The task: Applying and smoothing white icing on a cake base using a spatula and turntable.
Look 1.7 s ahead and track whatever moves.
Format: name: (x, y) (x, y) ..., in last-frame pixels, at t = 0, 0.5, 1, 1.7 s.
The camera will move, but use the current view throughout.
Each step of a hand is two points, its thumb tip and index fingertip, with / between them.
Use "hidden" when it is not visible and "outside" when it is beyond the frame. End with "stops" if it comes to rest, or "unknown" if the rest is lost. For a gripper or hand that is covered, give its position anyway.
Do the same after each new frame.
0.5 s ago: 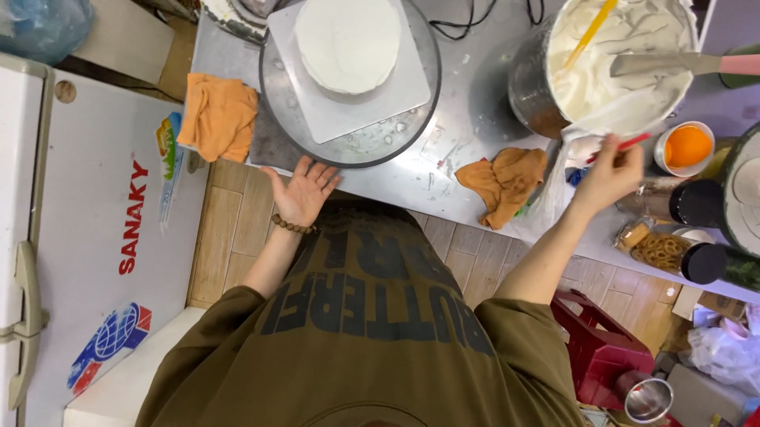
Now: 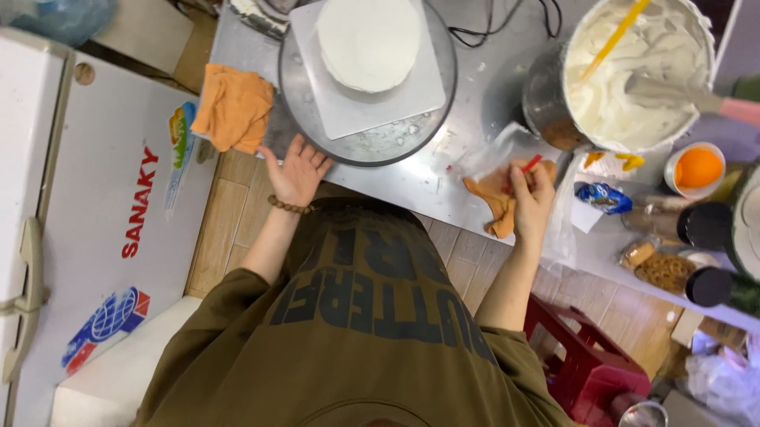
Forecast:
clear plastic scraper with red edge: (518, 163) (416, 63) (395, 116) (393, 110)
white iced cake on square board: (368, 40) (356, 37) (360, 57) (375, 33)
left hand: (255, 148)/(310, 130) (274, 150)/(325, 147) (250, 138)/(312, 126) (267, 147)/(326, 147)
right hand: (516, 169)/(511, 170) (412, 83)/(414, 69) (396, 136)/(398, 123) (389, 124)/(390, 121)

